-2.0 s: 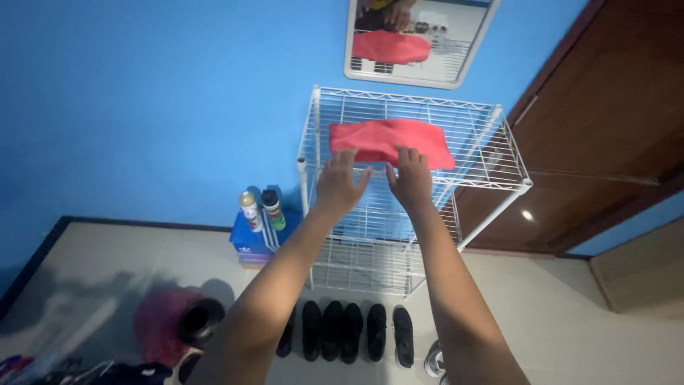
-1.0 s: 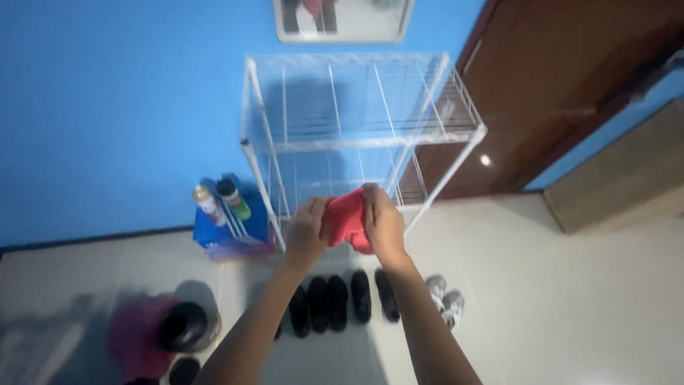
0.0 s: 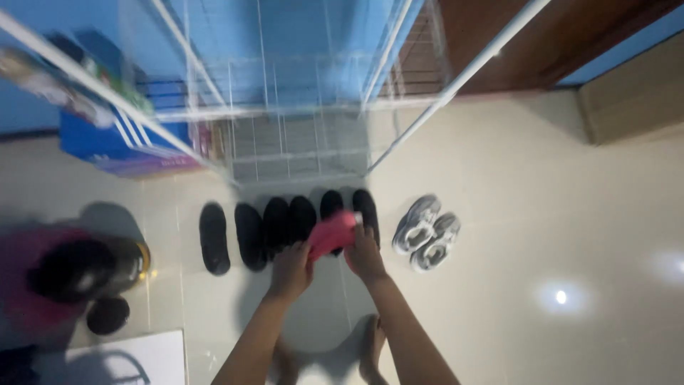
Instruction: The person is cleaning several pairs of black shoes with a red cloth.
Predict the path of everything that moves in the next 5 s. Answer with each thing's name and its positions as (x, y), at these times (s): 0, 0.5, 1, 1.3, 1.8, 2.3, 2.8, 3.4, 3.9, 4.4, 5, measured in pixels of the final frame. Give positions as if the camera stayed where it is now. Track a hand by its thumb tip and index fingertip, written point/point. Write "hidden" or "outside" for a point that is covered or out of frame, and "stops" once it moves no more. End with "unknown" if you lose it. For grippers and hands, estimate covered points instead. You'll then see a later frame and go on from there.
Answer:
red cloth: (331, 235) (348, 211) (347, 217) (342, 211) (340, 223) (341, 215) (338, 212) (355, 240) (348, 233) (351, 225) (354, 248)
black sneaker with white sole: (366, 214) (366, 214) (366, 214) (366, 214) (366, 214) (368, 224) (377, 217) (368, 199) (364, 206) (377, 194) (382, 207)
left hand: (313, 261)/(309, 248) (359, 237)/(341, 205) (348, 226)/(341, 208) (340, 214)/(338, 203) (336, 226)/(334, 225) (339, 214)/(338, 209) (334, 211)/(333, 203) (351, 266)/(367, 258) (344, 251)/(359, 251) (349, 249)/(361, 250) (356, 274)/(365, 274)
right hand: (349, 240)/(358, 221) (354, 213)/(347, 202) (347, 209)/(343, 212) (355, 218)/(353, 212) (357, 253)/(370, 242) (358, 260)/(379, 242) (374, 249)/(383, 238) (370, 248)/(368, 233) (364, 251)/(361, 240) (375, 246)/(375, 236) (374, 249)/(373, 240)

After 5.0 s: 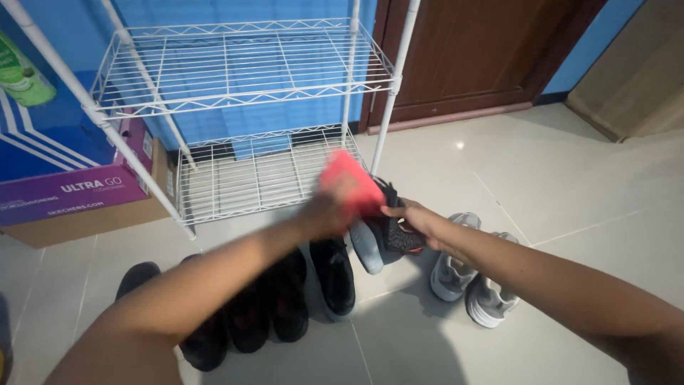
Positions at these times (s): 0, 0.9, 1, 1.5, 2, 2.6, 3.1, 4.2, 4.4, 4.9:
red cloth: (352, 185) (329, 187) (291, 184) (292, 187) (297, 188) (317, 179) (346, 185) (338, 206) (345, 213) (359, 232)
black sneaker with white sole: (383, 222) (345, 211) (342, 211) (345, 212) (361, 203) (362, 226) (361, 205) (377, 252) (380, 264) (380, 264)
left hand: (365, 231)/(380, 215) (338, 197)/(354, 190) (314, 184)/(323, 183) (308, 185)/(322, 184) (320, 188)/(339, 180) (340, 203)/(344, 189) (352, 218)/(363, 190) (336, 189)/(330, 181) (345, 200)/(337, 187) (357, 203)/(360, 200)
right hand: (384, 210)/(380, 208) (375, 228)/(354, 209) (369, 228)/(350, 211) (377, 226)/(356, 207) (383, 222)/(365, 200) (360, 213)/(357, 205) (365, 197)/(355, 199) (377, 252)/(384, 243) (374, 235)/(378, 241) (365, 224)/(363, 207)

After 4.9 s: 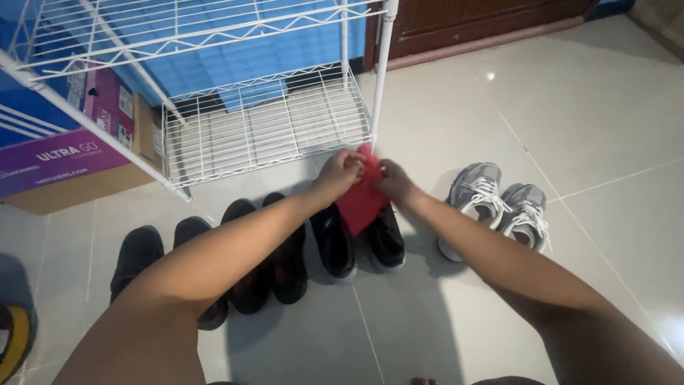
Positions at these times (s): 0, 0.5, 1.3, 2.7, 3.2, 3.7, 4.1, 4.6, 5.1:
red cloth: (362, 195) (397, 156) (347, 146) (323, 141) (338, 126) (352, 115) (346, 97) (345, 93) (355, 90)
black sneaker with white sole: (385, 233) (378, 222) (338, 173) (314, 159) (313, 148) (328, 154) (309, 161) (329, 185) (333, 182)
left hand: (359, 163)/(363, 160) (400, 220)/(371, 222) (324, 161)/(314, 146) (298, 137)/(296, 145) (305, 128)/(308, 135) (339, 136)/(329, 125) (333, 116)/(326, 111) (310, 92)/(319, 105) (310, 113)/(319, 116)
right hand: (370, 185)/(368, 166) (399, 151)/(418, 137) (364, 168)/(356, 143) (333, 153)/(333, 149) (324, 159)/(338, 121) (337, 134)/(342, 109) (328, 130)/(344, 85) (316, 126)/(307, 83) (345, 115)/(335, 87)

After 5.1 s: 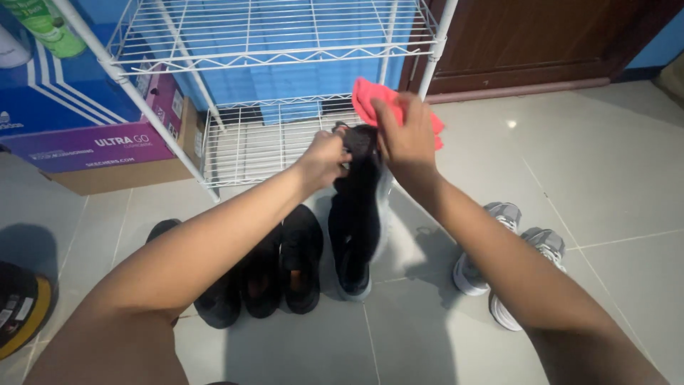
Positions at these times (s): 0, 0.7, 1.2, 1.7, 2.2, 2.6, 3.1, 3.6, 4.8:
red cloth: (393, 110) (368, 176) (353, 137) (361, 142) (390, 139) (372, 138) (401, 192) (396, 191) (372, 169)
black sneaker with white sole: (361, 192) (344, 144) (343, 163) (341, 162) (324, 156) (348, 159) (355, 181) (360, 186) (346, 166)
left hand: (344, 128)/(352, 132) (306, 106)/(315, 111) (297, 109)/(306, 111) (295, 108)/(309, 108) (302, 105)/(309, 114) (335, 104)/(342, 112) (394, 213)/(401, 210) (377, 257)/(374, 249) (335, 203)/(333, 173)
right hand: (381, 132)/(376, 106) (362, 195)/(353, 182) (349, 151)/(339, 132) (351, 164)/(340, 144) (393, 149)/(390, 137) (365, 138)/(362, 122) (375, 140)/(366, 166) (365, 156)/(367, 163) (350, 144)/(375, 125)

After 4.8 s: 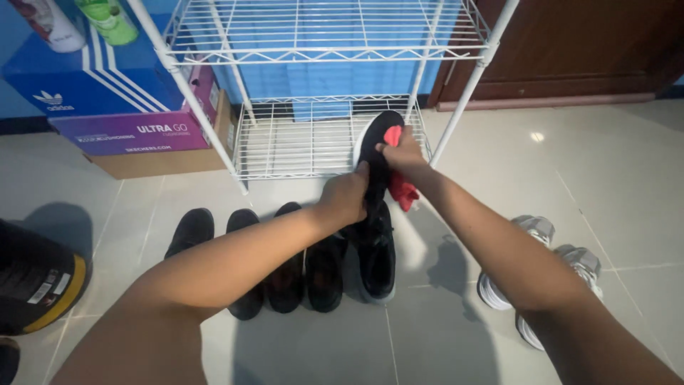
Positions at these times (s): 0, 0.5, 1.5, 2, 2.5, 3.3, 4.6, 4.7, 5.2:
red cloth: (399, 171) (363, 120) (352, 158) (350, 144) (370, 165) (376, 150) (388, 169) (381, 205) (433, 203)
black sneaker with white sole: (374, 166) (352, 183) (349, 175) (349, 171) (351, 173) (357, 174) (356, 174) (345, 172) (397, 193)
left hand: (362, 202)/(362, 172) (333, 180)/(335, 156) (332, 166)/(328, 147) (332, 156)/(328, 140) (334, 155)/(329, 150) (347, 152)/(340, 146) (341, 161)/(342, 149) (331, 162)/(330, 151) (379, 183)/(375, 164)
right hand: (378, 144)/(405, 126) (357, 133)/(372, 109) (360, 167)/(351, 141) (355, 161)/(346, 137) (372, 171)/(362, 150) (372, 159)/(368, 136) (383, 158)/(384, 149) (373, 178)/(373, 167) (423, 173)/(435, 166)

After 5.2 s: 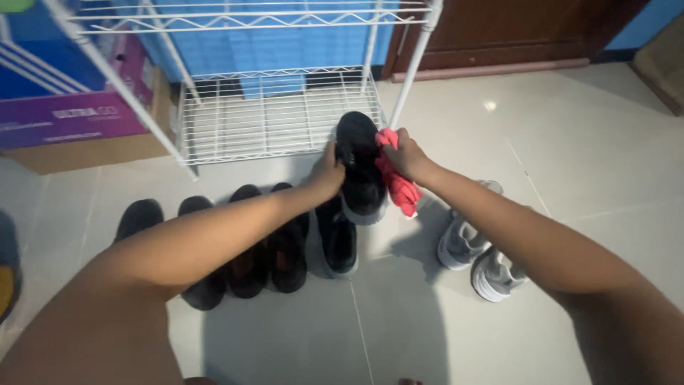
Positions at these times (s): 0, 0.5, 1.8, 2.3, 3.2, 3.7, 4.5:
red cloth: (397, 174) (410, 203) (398, 145) (373, 155) (375, 156) (359, 160) (359, 156)
black sneaker with white sole: (360, 168) (378, 196) (380, 195) (370, 192) (370, 194) stops
left hand: (342, 159)/(336, 140) (369, 207)/(365, 190) (400, 236)/(388, 222) (386, 228)/(383, 223) (377, 203)/(370, 185) stops
right hand: (385, 145)/(396, 138) (394, 177)/(401, 169) (391, 162)/(375, 151) (378, 160)/(369, 145) (375, 169)/(369, 147) (362, 168)/(355, 151) (366, 165)/(361, 147)

